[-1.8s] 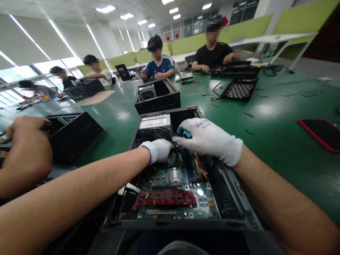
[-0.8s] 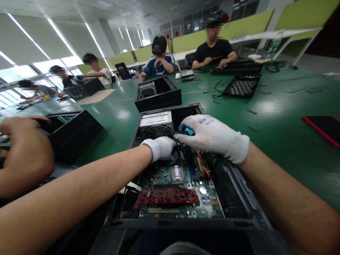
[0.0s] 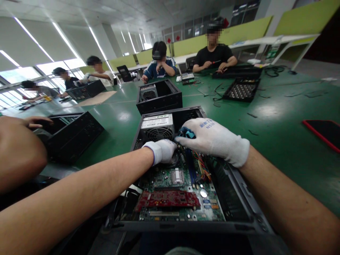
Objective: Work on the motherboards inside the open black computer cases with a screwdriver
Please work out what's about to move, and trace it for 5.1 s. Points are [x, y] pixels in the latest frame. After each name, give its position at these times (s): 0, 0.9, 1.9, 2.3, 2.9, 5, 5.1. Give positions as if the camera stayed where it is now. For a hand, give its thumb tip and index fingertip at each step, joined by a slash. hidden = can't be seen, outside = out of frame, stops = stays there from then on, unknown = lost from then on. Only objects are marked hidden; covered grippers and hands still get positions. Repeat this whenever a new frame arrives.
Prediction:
black computer case with green motherboard and red card: [181, 175] [181, 175] [181, 175] [181, 175] [181, 175] hidden [59, 159]
CPU cooler with teal fan: [187, 133] [171, 120] [174, 131] [179, 135] [177, 137] [12, 132] [12, 132]

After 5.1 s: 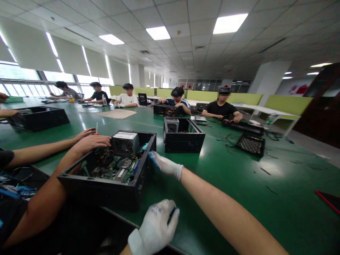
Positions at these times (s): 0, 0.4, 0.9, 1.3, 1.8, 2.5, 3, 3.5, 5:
black computer case with green motherboard and red card: [112, 169] [99, 144] stops
black computer case with black motherboard: [183, 135] [182, 135] [186, 147] [199, 173] [217, 198] [222, 206] [219, 203] [222, 203] [213, 205]
round CPU cooler with dark blue fan: hidden hidden [174, 139] [174, 139] [174, 139] [181, 182] [181, 181] [208, 178] [219, 168]
left hand: [176, 213]/[178, 213] [168, 207]/[170, 209] [169, 204]/[169, 208] [175, 214]/[175, 214] [217, 235]/[208, 236] [211, 227]/[205, 234] [212, 229]/[205, 235] [213, 229]/[205, 237] [195, 190]/[195, 183]
right hand: [149, 158]/[149, 150] [179, 141]/[184, 131] [181, 150]/[186, 146] [196, 188]/[203, 187] outside [182, 198]/[179, 174] [184, 195]/[179, 173] [205, 191]/[203, 170] [216, 169]/[214, 167]

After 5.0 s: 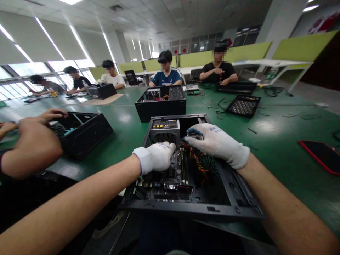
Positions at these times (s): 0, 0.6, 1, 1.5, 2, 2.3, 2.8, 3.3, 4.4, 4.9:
black computer case with black motherboard: [186, 169] [186, 169] [186, 169] [186, 169] [186, 169] [186, 169] [186, 169] [185, 168] hidden [72, 136]
left hand: [170, 159]/[172, 153] [168, 163]/[174, 153] [168, 162]/[175, 153] [167, 161]/[171, 156] [168, 161]/[174, 153] [170, 162]/[173, 154] [168, 165]/[173, 155] [187, 146]/[181, 147] [150, 180]/[153, 175] [150, 177]/[151, 178]
right hand: [185, 137]/[188, 136] [186, 141]/[188, 136] [186, 141]/[188, 137] [186, 141]/[188, 136] [186, 141]/[187, 135] [186, 142]/[187, 136] [186, 141]/[188, 136] [204, 132]/[204, 120] unknown

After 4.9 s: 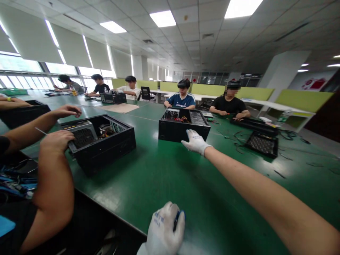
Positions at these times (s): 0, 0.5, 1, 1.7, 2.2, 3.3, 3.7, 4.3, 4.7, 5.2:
large black computer case with blue motherboard: [184, 126] [184, 126] [187, 133] [210, 169] [231, 198] [255, 236] [257, 241] [250, 234] stops
square black CPU cooler fan: hidden hidden hidden [199, 156] [199, 156] [199, 156] [207, 187] [219, 181] [218, 169] [218, 168]
left hand: [180, 213]/[180, 214] [179, 210]/[178, 210] [179, 210]/[179, 213] [183, 219]/[182, 223] [216, 225]/[203, 229] outside outside outside outside outside
right hand: [182, 141]/[187, 131] [187, 129]/[188, 125] [193, 138]/[192, 133] [238, 199]/[230, 192] outside [245, 214]/[247, 202] [208, 203]/[198, 172] [224, 192]/[209, 169] [223, 177]/[211, 158] [225, 177]/[211, 159]

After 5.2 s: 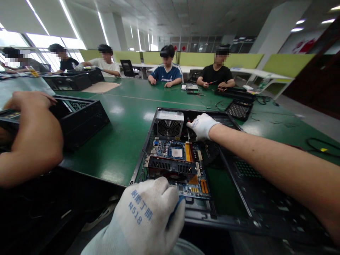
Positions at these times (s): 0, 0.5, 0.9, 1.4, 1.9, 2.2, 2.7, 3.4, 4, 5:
left hand: [179, 197]/[170, 211] [178, 198]/[170, 212] [177, 199]/[169, 212] [179, 198]/[171, 211] [182, 184]/[178, 189] [187, 151]/[184, 146] [180, 157]/[180, 150] stops
right hand: [197, 139]/[188, 126] [195, 142]/[187, 125] [193, 143]/[187, 126] [194, 141]/[189, 125] [213, 134]/[209, 128] [222, 129]/[216, 125] [223, 132]/[216, 126] [222, 137]/[213, 130] [223, 138]/[215, 134] [222, 137]/[214, 134]

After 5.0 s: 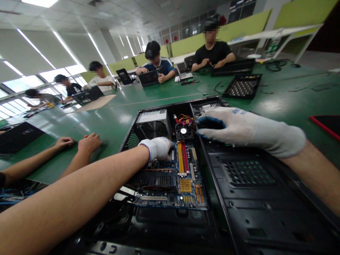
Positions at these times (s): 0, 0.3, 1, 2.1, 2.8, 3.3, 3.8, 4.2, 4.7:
large black computer case with blue motherboard: [198, 176] [198, 176] [198, 176] [198, 176] [182, 174] [38, 203] [12, 189] outside outside
left hand: [170, 160]/[171, 153] [170, 161]/[171, 153] [171, 161]/[172, 151] [176, 159]/[175, 145] [172, 176]/[167, 178] [63, 190]/[83, 189] [139, 209]/[145, 204] [139, 180]/[141, 183] [139, 180]/[141, 183]
right hand: [201, 132]/[196, 128] [201, 132]/[196, 128] [201, 132]/[197, 126] [203, 124]/[200, 115] [229, 135]/[216, 126] [143, 144]/[149, 137] [111, 144]/[116, 137] [132, 117]/[139, 109] [130, 113]/[135, 105]

